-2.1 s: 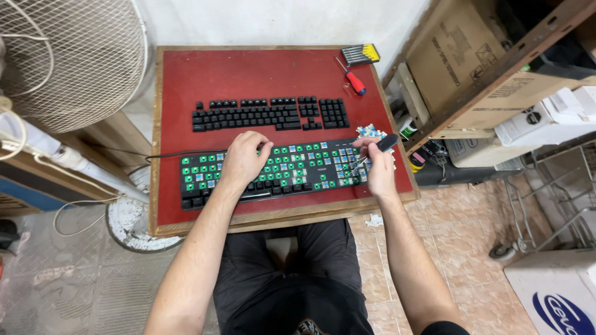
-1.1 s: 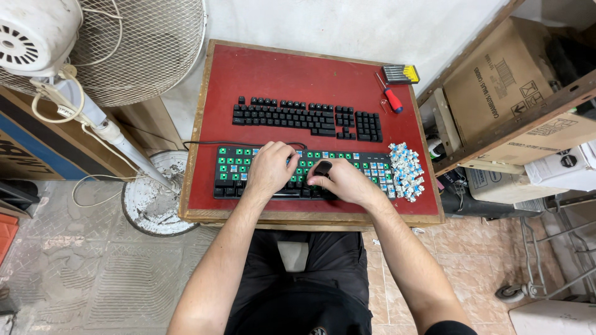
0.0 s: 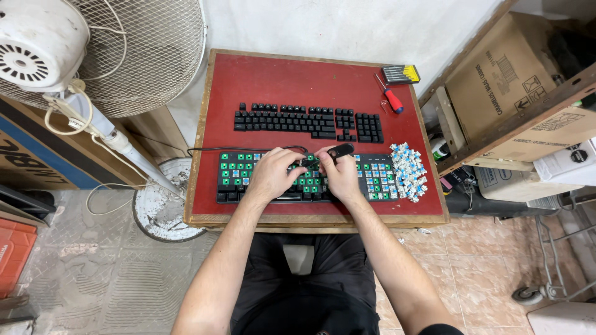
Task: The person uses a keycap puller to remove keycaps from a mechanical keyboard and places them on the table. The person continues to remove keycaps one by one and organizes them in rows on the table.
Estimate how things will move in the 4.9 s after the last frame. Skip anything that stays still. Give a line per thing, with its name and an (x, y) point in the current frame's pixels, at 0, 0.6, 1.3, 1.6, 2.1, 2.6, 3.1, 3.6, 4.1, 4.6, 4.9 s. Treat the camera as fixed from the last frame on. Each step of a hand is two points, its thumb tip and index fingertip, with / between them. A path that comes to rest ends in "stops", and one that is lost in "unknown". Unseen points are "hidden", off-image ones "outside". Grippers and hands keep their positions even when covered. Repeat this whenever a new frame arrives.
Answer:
black keycap puller: (339, 152) (310, 151) (310, 159) (310, 154) (326, 143) (342, 141) (342, 141) (341, 142) (342, 143) (359, 156) (420, 159)
black keycap: (304, 162) hidden hidden hidden (308, 155) (302, 140) (305, 138) (306, 135) (308, 134) hidden hidden
left hand: (304, 169)/(303, 158) (301, 163)/(302, 156) (301, 164)/(302, 154) (307, 166)/(308, 161) (313, 160)/(317, 151) (303, 146)/(306, 139) (303, 143)/(303, 140) (305, 140)/(303, 136) (310, 140)/(305, 134) (317, 152)/(314, 149) (317, 152)/(313, 151)
right hand: (320, 151)/(315, 154) (304, 159)/(305, 159) (300, 168)/(301, 162) (303, 164)/(304, 156) (316, 154)/(317, 148) (331, 148)/(329, 144) (331, 148)/(328, 144) (331, 148)/(328, 145) (324, 152)/(329, 146) (349, 166)/(354, 162) (410, 166)/(415, 165)

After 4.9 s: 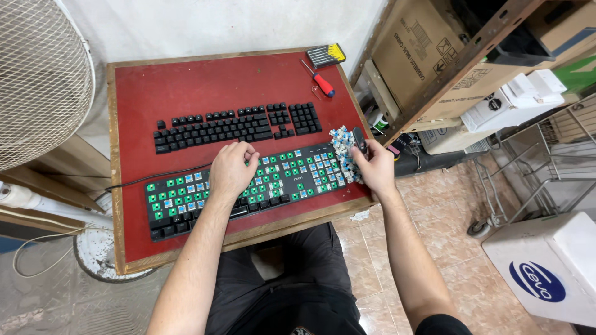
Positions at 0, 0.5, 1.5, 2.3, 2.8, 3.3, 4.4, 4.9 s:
black keycap puller: (359, 140) (370, 134) (250, 174) (272, 162) (281, 139) (240, 145) (237, 148) (257, 131)
black keycap: hidden hidden hidden (245, 181) (234, 167) hidden hidden (227, 145)
blue and white key switch: hidden hidden hidden hidden (240, 165) hidden hidden (256, 152)
left hand: (256, 157)/(251, 156) (256, 155)/(253, 155) (232, 161)/(230, 161) (232, 162)/(231, 161) (242, 169)/(239, 163) (240, 170)/(239, 161) (238, 171)/(240, 160) (230, 152)/(227, 142)
right hand: (353, 149)/(357, 148) (365, 141)/(362, 140) (242, 185)/(237, 182) (252, 170)/(249, 173) (265, 147)/(259, 154) (243, 163)/(248, 164) (237, 167)/(239, 159) (264, 147)/(259, 151)

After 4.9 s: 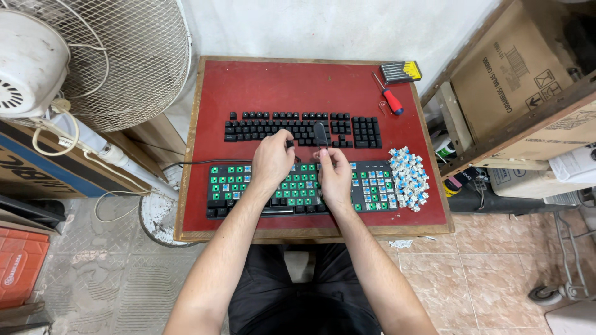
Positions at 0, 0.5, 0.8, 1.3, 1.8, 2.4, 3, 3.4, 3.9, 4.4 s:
black keycap puller: (320, 136) (320, 137) (320, 137) (319, 137) (339, 147) (411, 161) (312, 172) (291, 192) (338, 163) (347, 150)
black keycap: hidden hidden hidden hidden hidden hidden hidden hidden (300, 180) (285, 176)
left hand: (291, 150)/(290, 141) (292, 151)/(291, 143) (293, 148)/(292, 142) (295, 147)/(293, 142) (317, 171)/(318, 163) (318, 171)/(316, 168) (286, 157)/(284, 158) (286, 162)/(283, 165) (289, 172)/(290, 165) (295, 180)/(296, 173)
right hand: (324, 152)/(318, 155) (325, 153)/(319, 156) (324, 153)/(318, 156) (323, 152)/(317, 155) (332, 167)/(337, 159) (412, 177)/(416, 172) (297, 184)/(301, 179) (280, 199)/(279, 194) (316, 172)/(310, 170) (329, 161)/(320, 162)

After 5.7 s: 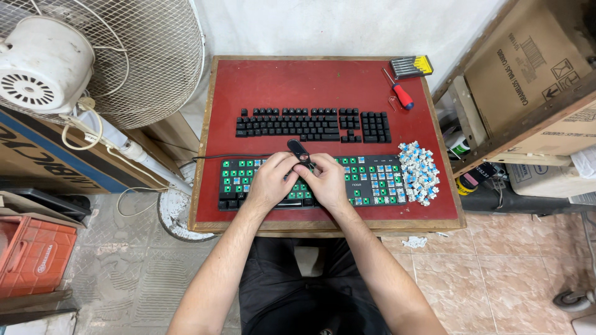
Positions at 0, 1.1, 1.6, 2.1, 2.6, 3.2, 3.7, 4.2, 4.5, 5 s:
black keycap puller: (299, 152) (325, 134) (324, 134) (322, 134) (321, 136) (321, 136) (324, 135) (422, 139) (432, 136) (389, 146)
left hand: (299, 165)/(301, 160) (294, 144)/(293, 139) (297, 142)/(294, 138) (239, 140)/(235, 134) (247, 140)/(235, 132) (248, 140)/(238, 134) (271, 147)/(270, 144) (309, 165)/(308, 160) stops
right hand: (296, 166)/(301, 158) (331, 149)/(321, 152) (330, 149)/(319, 153) (328, 151)/(320, 154) (327, 152)/(318, 155) (326, 151)/(318, 155) (326, 151)/(320, 156) (423, 154)/(422, 160) (434, 147)/(425, 160) (376, 165)/(380, 155)

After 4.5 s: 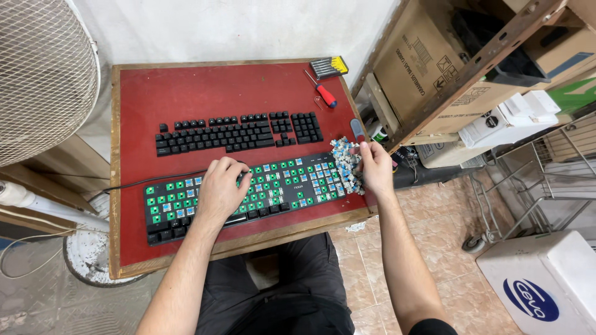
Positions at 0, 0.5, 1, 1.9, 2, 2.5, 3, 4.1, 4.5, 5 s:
black keycap puller: (358, 131) (323, 146) (296, 184) (297, 195) (299, 196) (306, 177) (313, 176) (325, 165) stops
black keycap: hidden (283, 206) (283, 206) (282, 207) (282, 207) (273, 194) (273, 181) (270, 153) stops
left hand: (248, 176)/(246, 172) (245, 175)/(244, 171) (272, 213)/(270, 198) (272, 214)/(268, 201) (272, 215)/(268, 202) (276, 205)/(273, 181) (276, 186)/(277, 175) (273, 157)/(272, 151) (275, 157)/(274, 155) (273, 156)/(270, 144)
right hand: (361, 141)/(356, 154) (314, 165)/(316, 156) (286, 194)/(285, 189) (285, 199)/(284, 199) (286, 200)/(285, 200) (289, 180)/(286, 185) (295, 176)/(291, 177) (309, 162)/(305, 165) stops

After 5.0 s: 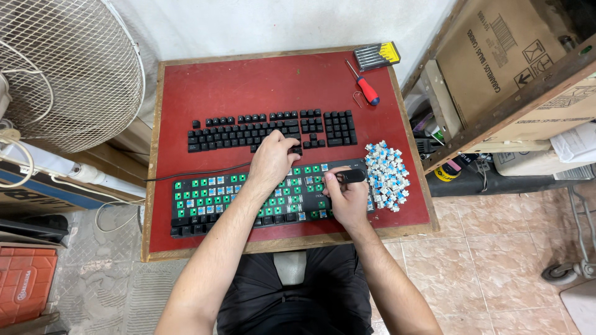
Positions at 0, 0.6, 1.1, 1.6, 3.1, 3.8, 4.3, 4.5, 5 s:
black keycap puller: (349, 176) (348, 177) (315, 195) (291, 215) (311, 182) (332, 170) stops
black keycap: (291, 217) (291, 217) (291, 217) hidden (269, 175) (273, 163) (289, 152) stops
left hand: (299, 158)/(297, 144) (297, 158)/(296, 140) (280, 165)/(279, 156) (269, 175)/(269, 171) (265, 182)/(268, 171) (272, 172)/(271, 162) (285, 160)/(284, 152) stops
right hand: (331, 173)/(327, 175) (330, 175)/(327, 176) (298, 195)/(293, 199) (276, 217)/(278, 215) (297, 174)/(286, 175) (319, 159)/(310, 163) stops

